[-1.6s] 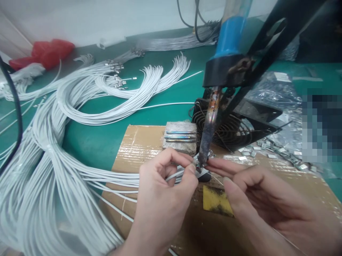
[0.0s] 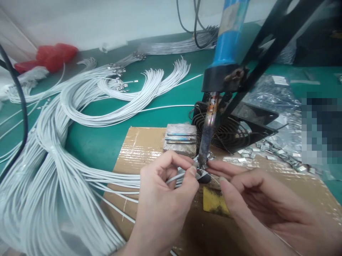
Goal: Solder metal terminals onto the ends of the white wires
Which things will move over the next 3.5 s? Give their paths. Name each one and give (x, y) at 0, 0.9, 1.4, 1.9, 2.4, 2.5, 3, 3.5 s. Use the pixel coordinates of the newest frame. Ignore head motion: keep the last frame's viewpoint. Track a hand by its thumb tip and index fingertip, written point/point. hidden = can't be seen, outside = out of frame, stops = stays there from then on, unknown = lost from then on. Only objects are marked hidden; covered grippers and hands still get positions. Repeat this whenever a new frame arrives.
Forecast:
thin solder wire: (275, 235) (277, 236) (277, 237) (276, 237) (271, 233) (258, 221) stops
right hand: (220, 178)/(226, 201) (218, 182)/(223, 198) (218, 180)/(223, 195) (219, 181)/(224, 196) (217, 185)/(220, 193) stops

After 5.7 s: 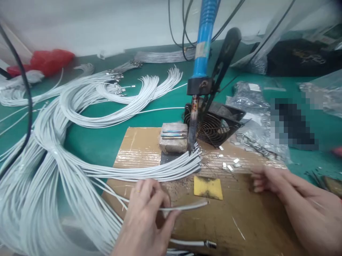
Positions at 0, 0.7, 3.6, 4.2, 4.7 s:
thin solder wire: hidden (301, 214) (257, 208) (247, 216) hidden
white wire with metal terminal: (190, 243) (200, 212) (198, 206) stops
white wire: (179, 208) (186, 203) (173, 201) stops
small metal terminal: hidden hidden (213, 185) (201, 189) hidden
left hand: (168, 205)/(169, 208) (203, 199)/(196, 205) (198, 188)/(191, 195) (196, 186)/(192, 192) (198, 189)/(191, 192)

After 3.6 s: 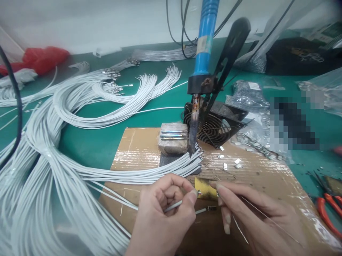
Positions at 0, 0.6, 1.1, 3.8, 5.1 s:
thin solder wire: (262, 213) (253, 222) hidden hidden (238, 193)
white wire with metal terminal: (200, 211) (200, 210) (201, 210) (193, 203) (193, 203)
white wire: (174, 206) (174, 203) (174, 204) (171, 173) (169, 164)
small metal terminal: (215, 188) (203, 193) hidden (193, 163) (193, 157)
left hand: (200, 192)/(192, 199) (197, 189)/(193, 196) (200, 193)/(192, 196) (191, 163)/(190, 169) (191, 155)/(188, 159)
right hand: (214, 186)/(215, 201) (207, 199)/(201, 196) unknown

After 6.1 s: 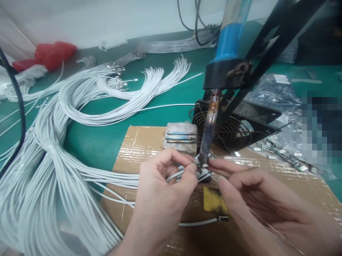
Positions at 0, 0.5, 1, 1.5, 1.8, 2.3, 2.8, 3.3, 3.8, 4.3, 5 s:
white wire with metal terminal: (202, 223) (202, 223) (202, 223) (202, 223) (202, 223) (202, 223) (202, 223) (202, 223) (202, 223) (202, 223) (210, 226)
white wire: (176, 175) (176, 175) (176, 176) (176, 177) (176, 178) (176, 178) (176, 178) (176, 179) (175, 181) (175, 181) (181, 202)
small metal terminal: (205, 166) (205, 167) (205, 167) (205, 168) (205, 168) (205, 168) (204, 169) (204, 170) (204, 171) (204, 170) (212, 192)
left hand: (199, 165)/(197, 171) (198, 167)/(196, 173) (200, 166)/(196, 172) (200, 168)/(196, 174) (199, 168)/(197, 174) (199, 169)/(196, 175) (200, 168)/(198, 175) (198, 170)/(197, 178) (199, 171)/(199, 179) (199, 171)/(200, 178) (204, 193)/(202, 201)
right hand: (220, 181)/(224, 196) (219, 182)/(223, 196) (217, 182)/(222, 193) (216, 182)/(220, 195) (215, 181)/(219, 191) (216, 183)/(220, 193) (218, 183)/(221, 193) (215, 183)/(218, 189) (222, 182)/(219, 183) (212, 181)/(216, 185) unknown

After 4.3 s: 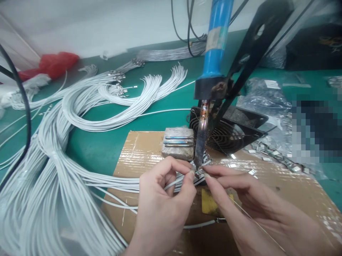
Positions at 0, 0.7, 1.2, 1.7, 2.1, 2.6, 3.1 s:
thin solder wire: (246, 213) hidden hidden hidden (303, 225) outside outside
white wire with metal terminal: (200, 225) (206, 227) (204, 253) outside stops
white wire: (173, 183) (179, 204) hidden hidden hidden hidden hidden
white wire: hidden hidden hidden (175, 209) (189, 236) (177, 234) (176, 238)
small metal terminal: (200, 173) (208, 194) hidden hidden hidden hidden hidden
small metal terminal: hidden (238, 179) (238, 179) (238, 179) (237, 180) (212, 222) (212, 226)
left hand: (196, 173)/(196, 180) (201, 194)/(199, 202) (160, 216)/(158, 198) (154, 211)/(156, 217) (210, 232)/(211, 246) (212, 219)/(203, 232) (217, 224)/(201, 239)

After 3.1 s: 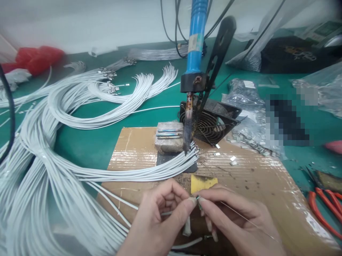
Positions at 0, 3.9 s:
thin solder wire: (243, 217) (302, 212)
white wire: (168, 213) (166, 206)
small metal terminal: (197, 198) (232, 175)
left hand: (201, 197)/(189, 212) (195, 193)/(187, 197)
right hand: (196, 199)/(196, 206) (243, 178)/(243, 178)

